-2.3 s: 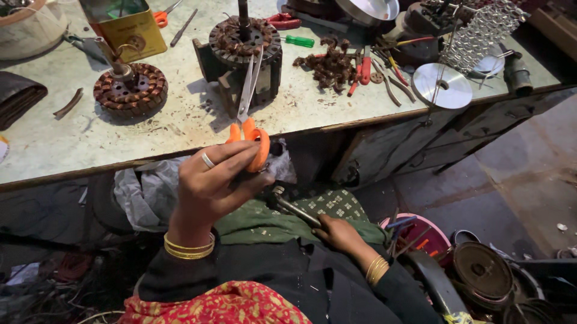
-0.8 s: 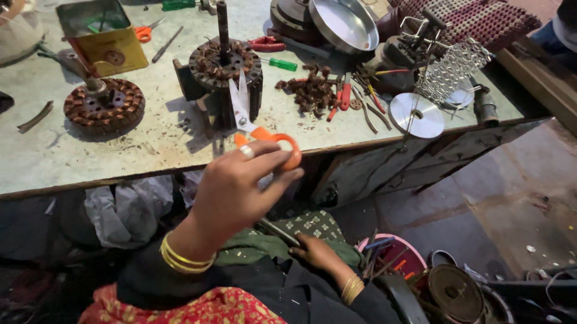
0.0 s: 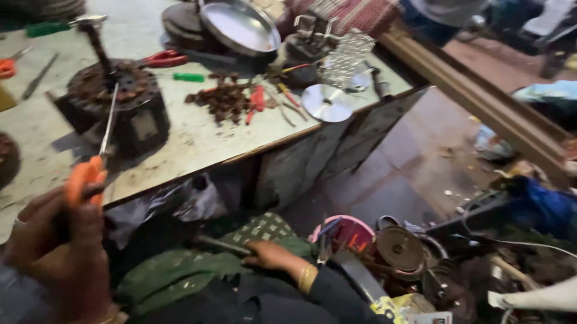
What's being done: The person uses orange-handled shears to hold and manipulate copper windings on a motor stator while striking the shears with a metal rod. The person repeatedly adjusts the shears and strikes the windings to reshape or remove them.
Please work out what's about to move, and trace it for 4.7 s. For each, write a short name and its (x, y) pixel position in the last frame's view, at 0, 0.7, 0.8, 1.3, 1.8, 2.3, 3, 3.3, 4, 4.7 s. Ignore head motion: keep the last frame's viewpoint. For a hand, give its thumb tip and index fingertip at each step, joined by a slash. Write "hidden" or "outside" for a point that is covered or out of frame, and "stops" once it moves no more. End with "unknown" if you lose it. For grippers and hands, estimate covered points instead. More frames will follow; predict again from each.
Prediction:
orange-handled shears: (100, 157) (117, 144) (109, 143) (92, 144) (66, 159) (35, 166) (37, 160) (47, 156) (61, 167) (43, 155)
metal-handled claw hammer: (224, 246) (224, 245) (223, 244) (222, 242) (234, 197) (154, 97) (160, 104) (160, 101) (162, 106) (161, 99)
left hand: (99, 212)/(73, 190) (123, 191)/(110, 184) (105, 192)/(96, 185) (117, 182)/(94, 171) (89, 211)/(63, 197) (8, 214)/(2, 201) outside outside/(3, 176) (51, 199)/(6, 190) (38, 211)/outside
right hand: (243, 263)/(246, 250) (244, 262)/(250, 252) (245, 262)/(251, 251) (242, 259)/(245, 249) (243, 226)/(247, 217) (176, 138)/(174, 98) (174, 148)/(179, 110) (171, 146)/(178, 107) (173, 148)/(179, 109) (179, 144)/(181, 105)

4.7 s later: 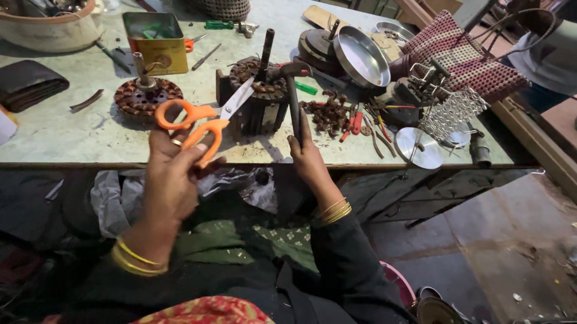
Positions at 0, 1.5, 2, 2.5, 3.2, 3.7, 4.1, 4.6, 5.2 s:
orange-handled shears: (222, 113) (195, 131) (215, 128) (223, 128) (231, 125) (238, 129) (239, 120) (229, 121) (217, 122)
metal-handled claw hammer: (293, 101) (293, 101) (294, 103) (293, 100) (292, 101) (295, 104) (292, 100) (293, 104) (311, 82)
left hand: (203, 149)/(187, 117) (140, 142)/(143, 132) (184, 160)/(180, 141) (201, 161)/(196, 147) (230, 163)/(198, 135) (221, 149)/(213, 137) (226, 158)/(226, 148) (199, 148)/(208, 153) (176, 132)/(187, 145)
right hand: (290, 140)/(305, 111) (290, 140)/(305, 110) (290, 141)/(306, 110) (290, 141)/(306, 111) (285, 139)/(303, 109) (289, 140)/(305, 111) (287, 138)/(304, 108) (289, 141)/(304, 113) (302, 125)/(320, 89)

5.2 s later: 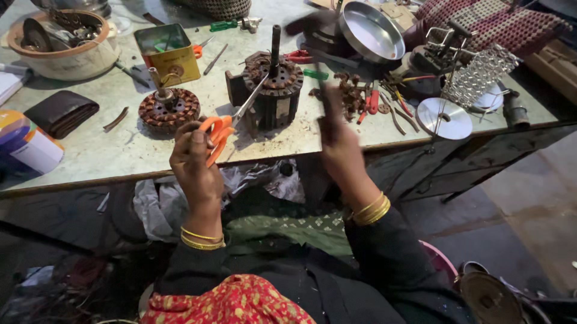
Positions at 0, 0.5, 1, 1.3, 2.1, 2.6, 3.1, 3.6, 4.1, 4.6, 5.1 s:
orange-handled shears: (234, 121) (230, 120) (230, 121) (233, 124) (221, 125) (241, 128) (234, 127) (232, 124) (221, 125) (217, 128) (225, 126)
metal-handled claw hammer: (320, 68) (287, 93) (295, 88) (346, 57) (301, 86) (296, 86) (326, 79) (289, 93) (297, 87) stops
left hand: (198, 135)/(210, 146) (192, 135)/(202, 142) (182, 137)/(196, 139) (190, 138)/(199, 141) (150, 141)/(174, 135) (248, 166)/(235, 159) (215, 149)/(214, 154) (213, 146)/(214, 152) (152, 138)/(173, 149) (154, 141)/(173, 136) (193, 142)/(197, 145)
right hand: (316, 113)/(330, 73) (301, 134)/(300, 98) (311, 132)/(307, 89) (328, 112)/(342, 73) (307, 129)/(310, 94) (305, 130)/(307, 95) (315, 128)/(327, 88) (304, 134)/(302, 98) (306, 126)/(307, 91) stops

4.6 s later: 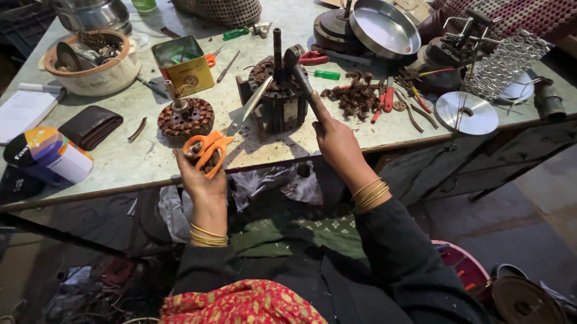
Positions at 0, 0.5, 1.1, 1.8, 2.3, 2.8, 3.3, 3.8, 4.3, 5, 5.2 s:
orange-handled shears: (231, 131) (235, 130) (238, 126) (235, 126) (233, 128) (233, 131) (233, 129) (243, 130) (242, 132) (243, 126) (229, 129)
metal-handled claw hammer: (305, 86) (305, 84) (296, 85) (317, 42) (305, 81) (308, 86) (305, 85) (331, 69) (331, 62) (295, 91) (311, 80)
left hand: (172, 148)/(190, 142) (205, 147)/(210, 150) (223, 147)/(218, 154) (213, 144)/(213, 149) (195, 143)/(204, 145) (173, 153)/(190, 158) (177, 146)/(194, 155) (240, 154)/(233, 155) (252, 162)/(239, 157) (241, 152)/(226, 143) (191, 142)/(190, 130)
right hand: (315, 128)/(315, 93) (315, 125)/(316, 89) (311, 122)/(314, 81) (327, 104)/(337, 65) (317, 123)/(319, 84) (318, 128)/(320, 91) (317, 128)/(318, 92) (336, 118)/(349, 78) (335, 116)/(348, 79) (308, 134)/(308, 98) (317, 121)/(324, 87)

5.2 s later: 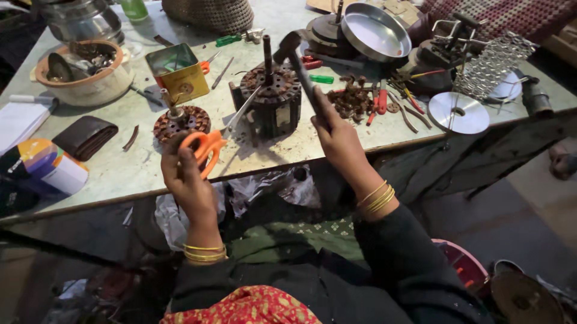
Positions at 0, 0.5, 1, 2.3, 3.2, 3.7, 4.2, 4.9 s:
orange-handled shears: (225, 133) (223, 134) (233, 137) (231, 131) (248, 128) (240, 127) (236, 127) (232, 133)
metal-handled claw hammer: (306, 81) (299, 87) (300, 85) (300, 86) (298, 86) (320, 80) (328, 67) (303, 96)
left hand: (186, 148)/(186, 135) (170, 158)/(183, 146) (191, 167)/(203, 153) (198, 150)/(181, 138) (250, 162)/(238, 146) (238, 146)/(227, 146) (224, 141)/(218, 152) (177, 150)/(194, 165)
right hand: (313, 122)/(318, 88) (309, 129)/(312, 94) (309, 128)/(312, 91) (310, 128)/(312, 91) (310, 128)/(311, 92) (325, 126)/(336, 92) (324, 122)/(335, 83) (313, 136)/(316, 100)

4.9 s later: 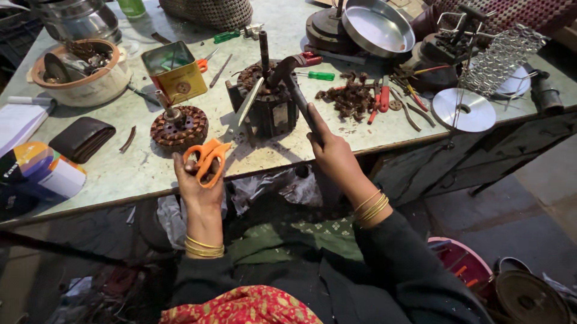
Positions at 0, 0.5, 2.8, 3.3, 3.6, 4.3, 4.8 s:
orange-handled shears: (228, 136) (230, 133) (256, 96) (214, 131) (201, 127) (230, 134) (235, 135)
metal-handled claw hammer: (299, 99) (300, 100) (297, 90) (316, 87) (308, 85) (299, 87) (301, 89)
left hand: (173, 153)/(189, 168) (168, 155)/(188, 153) (233, 155)/(237, 165) (158, 175)/(174, 183) (175, 159)/(182, 165) (230, 157)/(220, 161) (231, 160)/(222, 163)
right hand: (310, 139)/(313, 104) (309, 140)/(312, 105) (311, 137)/(311, 100) (328, 126)/(328, 121) (318, 128)/(320, 90) (310, 135)/(312, 97) (312, 136)/(314, 98)

